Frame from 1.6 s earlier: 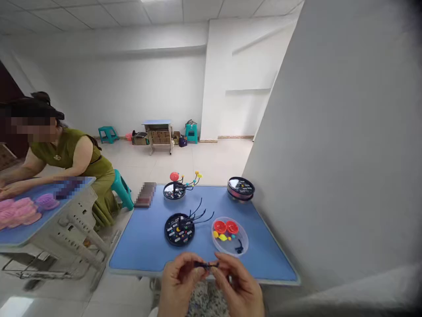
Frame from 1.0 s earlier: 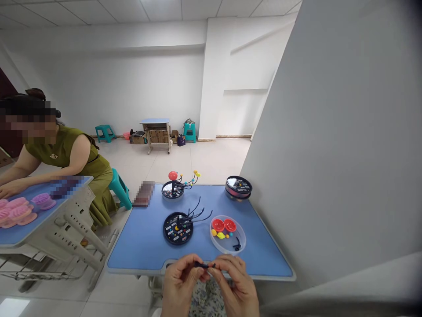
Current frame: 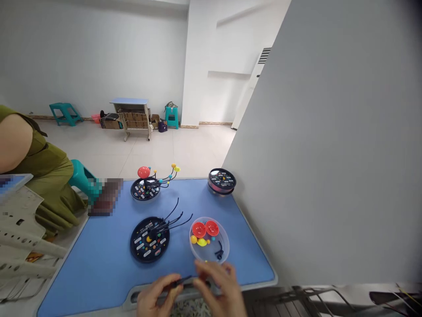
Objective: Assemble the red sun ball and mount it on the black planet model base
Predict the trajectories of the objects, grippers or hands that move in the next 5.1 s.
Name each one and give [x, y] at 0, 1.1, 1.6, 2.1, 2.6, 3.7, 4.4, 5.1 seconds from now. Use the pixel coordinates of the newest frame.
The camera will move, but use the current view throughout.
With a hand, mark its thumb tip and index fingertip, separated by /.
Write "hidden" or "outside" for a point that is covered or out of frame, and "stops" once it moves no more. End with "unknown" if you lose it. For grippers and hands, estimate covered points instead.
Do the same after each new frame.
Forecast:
short black curved arm: [220, 252] [220, 252] [217, 258] [214, 266] [173, 304] outside outside outside
small black rod: [190, 278] [225, 234] [243, 237] [236, 261] [207, 296] outside outside outside
right hand: [201, 271]/[198, 267] [228, 230]/[227, 234] [252, 234]/[247, 234] [246, 259]/[238, 253] [209, 301]/[201, 291] outside outside outside

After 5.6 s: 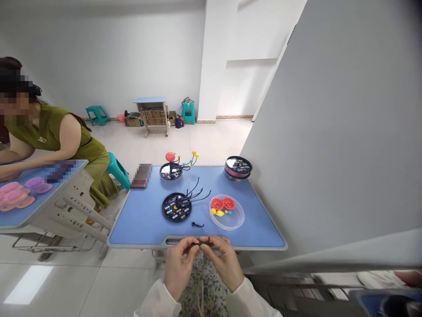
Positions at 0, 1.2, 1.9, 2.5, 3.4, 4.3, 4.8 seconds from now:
short black curved arm: [197, 225] [197, 225] [195, 224] [183, 204] hidden hidden hidden
short black curved arm: [198, 243] [182, 196] hidden hidden hidden hidden hidden
red hemisphere shell: [217, 204] [217, 204] [217, 204] [217, 204] [217, 204] [232, 201] [225, 200]
left hand: [201, 243]/[203, 243] [182, 195]/[183, 193] [182, 200]/[182, 194] [181, 202]/[184, 201] [182, 197]/[183, 196] [210, 212]/[216, 205] [231, 206]/[226, 194]
right hand: [206, 241]/[203, 241] [190, 192]/[189, 196] [200, 219]/[199, 221] [191, 207]/[192, 203] [212, 204]/[211, 199] [240, 202]/[236, 206] [240, 199]/[235, 198]

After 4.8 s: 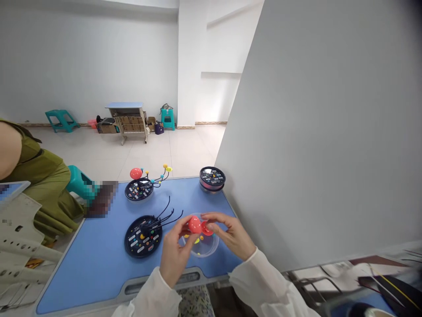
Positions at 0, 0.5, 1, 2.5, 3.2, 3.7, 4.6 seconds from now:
red hemisphere shell: [194, 225] [177, 249] [168, 275] [176, 298] [175, 306] outside outside
red hemisphere shell: [207, 229] [206, 228] [197, 265] [181, 312] [204, 313] [207, 314] outside
left hand: [201, 232]/[197, 216] [175, 249]/[178, 228] [167, 281]/[170, 246] outside/[189, 281] outside/[183, 280] outside/[185, 281] outside/[190, 281]
right hand: [210, 222]/[205, 220] [209, 231]/[208, 222] [197, 272]/[198, 246] outside/[187, 272] outside/[213, 280] outside/[213, 294] outside/[205, 298]

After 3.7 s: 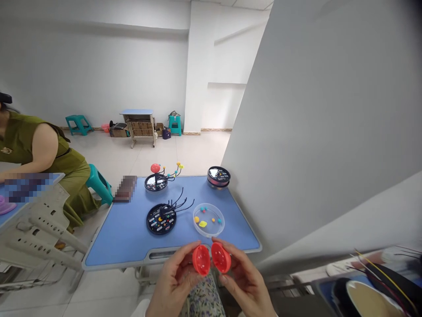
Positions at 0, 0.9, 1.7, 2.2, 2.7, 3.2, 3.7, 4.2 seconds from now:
red hemisphere shell: [201, 260] [203, 261] [203, 259] [205, 263] [204, 265] [201, 268] [199, 277] [201, 294]
red hemisphere shell: [221, 257] [216, 261] [215, 260] [216, 263] [214, 266] [212, 269] [210, 278] [213, 296]
left hand: [205, 269]/[203, 241] [210, 272]/[206, 242] [210, 269]/[207, 241] [213, 274]/[211, 245] [210, 276]/[213, 247] [210, 281]/[210, 248] [209, 291]/[211, 258] [205, 306]/[208, 265]
right hand: [229, 270]/[225, 245] [224, 270]/[219, 247] [221, 270]/[217, 246] [222, 273]/[217, 250] [218, 276]/[216, 253] [215, 282]/[215, 257] [213, 290]/[211, 268] unknown

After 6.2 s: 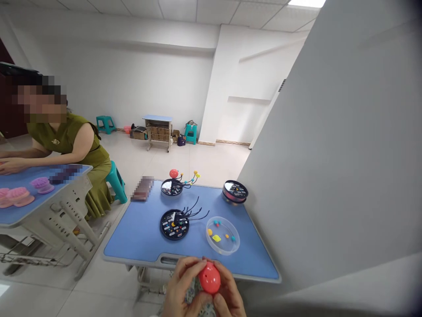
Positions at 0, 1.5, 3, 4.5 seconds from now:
red hemisphere shell: [206, 278] [177, 209] [176, 212] [179, 209]
red hemisphere shell: [214, 280] [182, 208] stops
left hand: [211, 288]/[209, 259] [184, 214]/[187, 212] [183, 214]/[185, 212] [183, 216]/[182, 215]
right hand: [223, 291]/[217, 260] [184, 207]/[179, 200] [184, 216]/[178, 207] [218, 237]/[213, 229]

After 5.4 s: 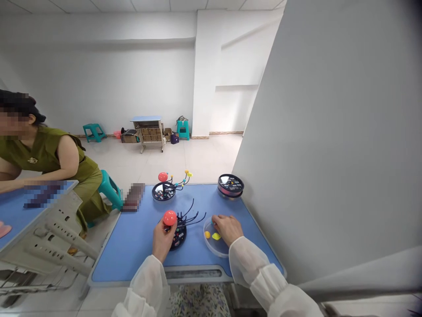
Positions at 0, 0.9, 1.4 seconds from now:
left hand: [181, 218]/[179, 217] [184, 218]/[183, 218] [183, 218]/[184, 224]
right hand: [221, 222]/[217, 224] [181, 209]/[183, 210] [183, 212]/[183, 211]

